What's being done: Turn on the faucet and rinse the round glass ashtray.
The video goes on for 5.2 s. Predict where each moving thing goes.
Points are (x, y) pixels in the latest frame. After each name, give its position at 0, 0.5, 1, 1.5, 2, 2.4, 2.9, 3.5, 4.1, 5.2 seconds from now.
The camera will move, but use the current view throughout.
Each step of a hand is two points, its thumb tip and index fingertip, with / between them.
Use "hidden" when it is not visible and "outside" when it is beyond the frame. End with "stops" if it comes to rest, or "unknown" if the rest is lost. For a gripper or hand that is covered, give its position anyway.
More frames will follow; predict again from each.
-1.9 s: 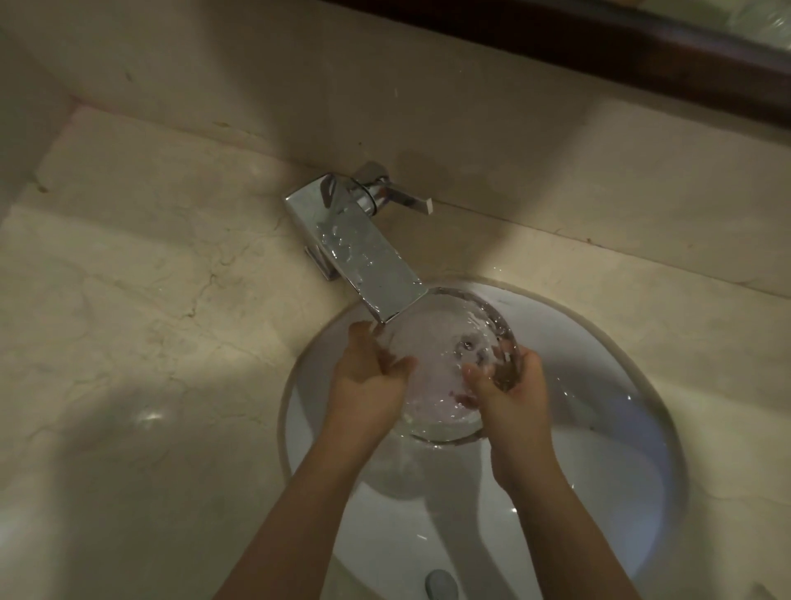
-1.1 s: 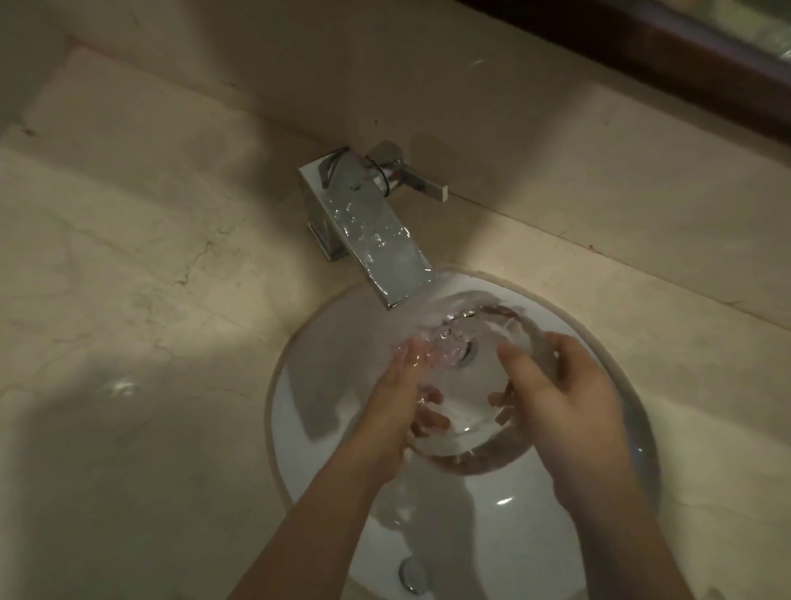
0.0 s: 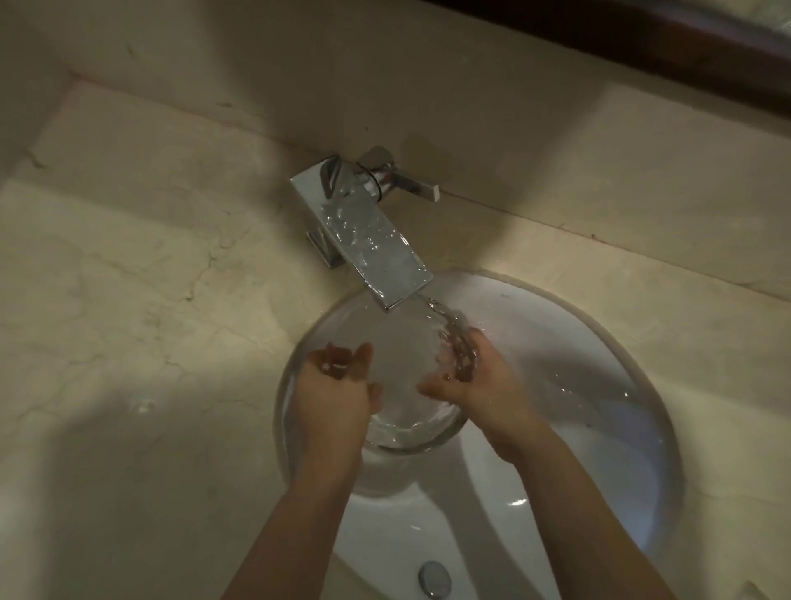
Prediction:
round glass ashtray: (399, 374) (403, 374) (415, 387) (435, 371) (416, 397) (414, 386) (407, 379) (417, 384) (407, 380) (408, 385)
left hand: (369, 342)/(358, 354) (388, 368)/(363, 363) (392, 359)/(375, 362) (405, 335)/(417, 305) (432, 296)/(452, 300) (451, 387)/(439, 331) (396, 367)/(361, 310) (402, 363)/(378, 358) (402, 395)/(367, 391) (393, 366)/(374, 350)
right hand: (419, 387)/(437, 342) (425, 364)/(444, 343) (470, 323)/(450, 354) (479, 323)/(471, 371) (440, 353)/(384, 380) (438, 357)/(378, 368) (454, 344)/(443, 396) (422, 334)/(453, 349) (475, 314)/(420, 351) (439, 316)/(430, 297)

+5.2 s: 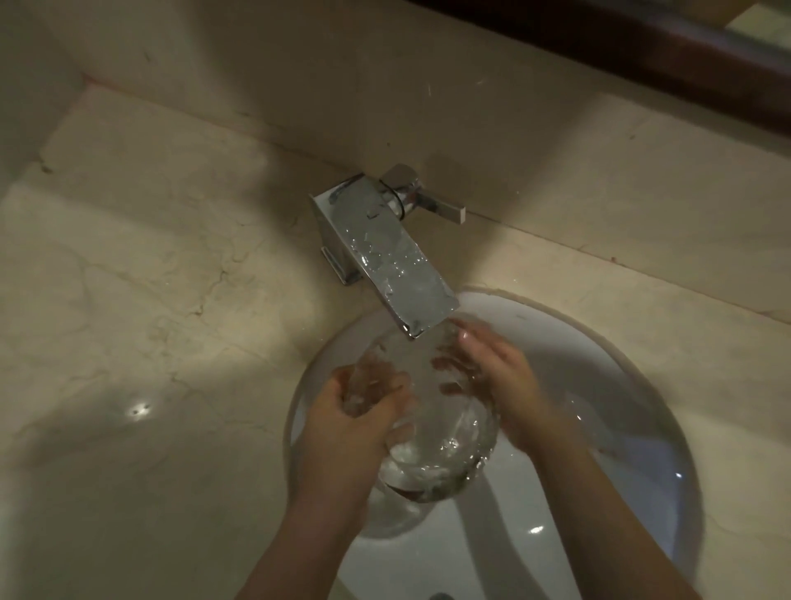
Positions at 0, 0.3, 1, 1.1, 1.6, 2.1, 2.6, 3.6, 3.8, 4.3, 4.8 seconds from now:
round glass ashtray: (423, 409) (441, 424) (425, 386) (418, 384) (455, 437) (452, 411) (431, 396) (419, 387) (425, 401) (444, 449) (437, 389)
left hand: (408, 390)/(389, 372) (421, 407)/(402, 394) (365, 362)/(422, 374) (371, 368)/(416, 370) (411, 396)/(448, 399) (411, 414)/(400, 354) (424, 362)/(390, 373) (371, 324)/(381, 367) (345, 329)/(393, 373) (413, 398)/(435, 389) (407, 387)/(397, 349)
right hand: (456, 338)/(446, 317) (468, 386)/(470, 377) (438, 362)/(455, 327) (428, 362)/(450, 328) (467, 450)/(476, 428) (473, 410)/(499, 345) (430, 359)/(464, 358) (472, 323)/(463, 359) (451, 394)/(463, 378) (475, 461)/(481, 470) (453, 398)/(473, 372)

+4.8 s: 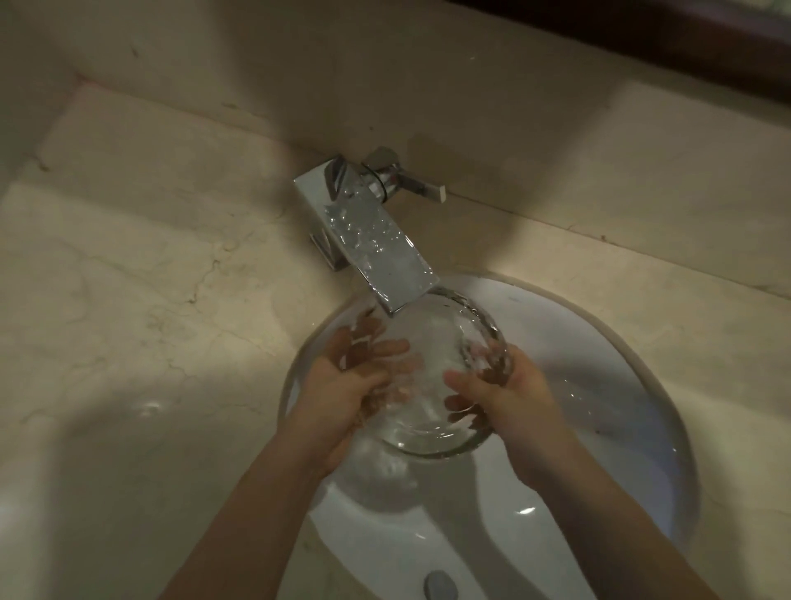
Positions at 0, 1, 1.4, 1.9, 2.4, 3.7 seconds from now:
round glass ashtray: (428, 371) (427, 387) (430, 388) (463, 394) (546, 385) (773, 510)
left hand: (397, 369)/(388, 333) (392, 356)/(380, 358) (395, 342)/(384, 357) (432, 388)/(412, 340) (527, 281)/(495, 241) (633, 289)/(665, 340)
right hand: (444, 379)/(465, 354) (453, 367)/(458, 375) (451, 366)/(451, 362) (480, 388)/(508, 373) (530, 403)/(588, 398) (788, 528)/outside

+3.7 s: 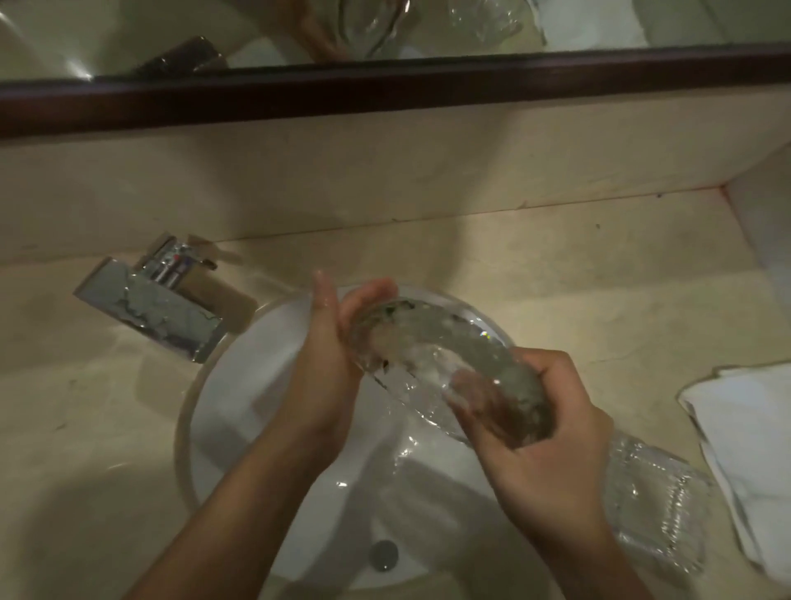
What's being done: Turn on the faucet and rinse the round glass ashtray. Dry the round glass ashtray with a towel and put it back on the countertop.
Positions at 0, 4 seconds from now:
round glass ashtray: (449, 375) outside
left hand: (319, 273)/(400, 289) outside/(34, 599)

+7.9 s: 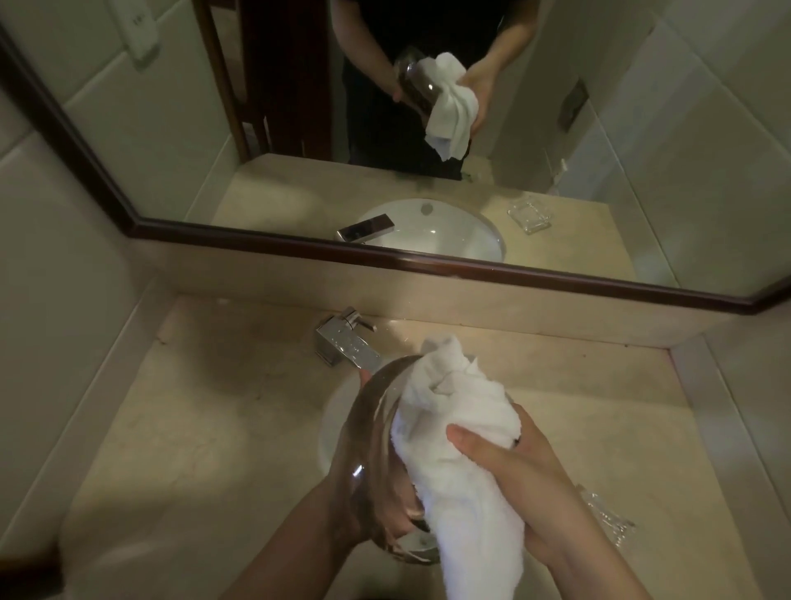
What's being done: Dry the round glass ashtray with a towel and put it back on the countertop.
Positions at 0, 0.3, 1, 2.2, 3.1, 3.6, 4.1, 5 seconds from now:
round glass ashtray: hidden (434, 463) (440, 448) (442, 495) (442, 450) (458, 460) (450, 421) (437, 456)
white towel: (462, 464) (471, 464) (493, 451) (489, 461) (502, 454) (523, 443) (517, 453) (503, 457)
right hand: (442, 438)/(464, 404) (458, 438)/(472, 405) (513, 417)/(500, 391) (490, 424)/(466, 399) (497, 477)/(481, 429) (537, 411)/(511, 384) (502, 472)/(499, 430) (522, 446)/(512, 413)

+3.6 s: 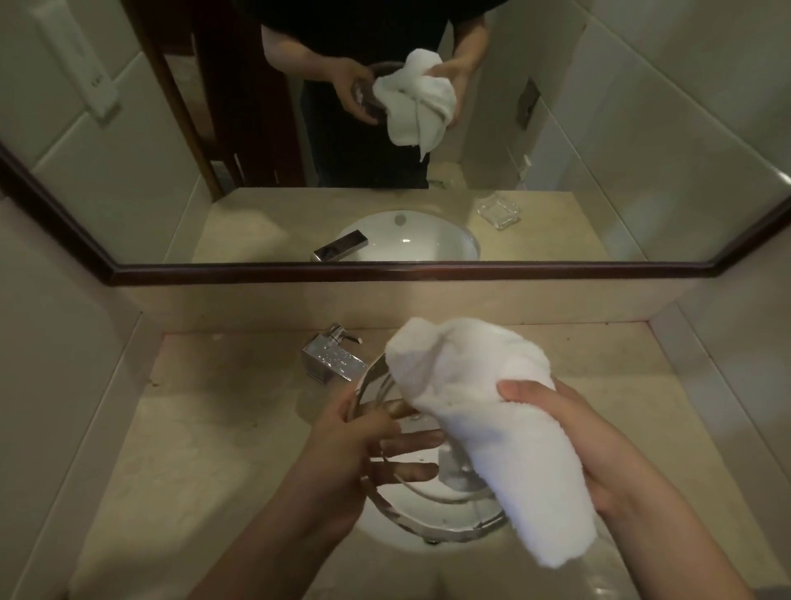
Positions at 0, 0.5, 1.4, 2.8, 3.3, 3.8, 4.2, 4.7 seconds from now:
round glass ashtray: (439, 448) (425, 411) (419, 447) (620, 418) (613, 408) (607, 401) (603, 397) (607, 406)
white towel: (497, 423) (491, 432) (482, 440) (698, 500) (723, 501) (746, 501) (764, 501) (760, 501)
left hand: (409, 431)/(409, 374) (438, 445)/(364, 382) (405, 427)/(383, 364) (597, 404)/(579, 363) unknown
right hand: (503, 391)/(482, 370) (472, 449)/(477, 415) (494, 425)/(488, 397) (693, 533)/(705, 516) unknown

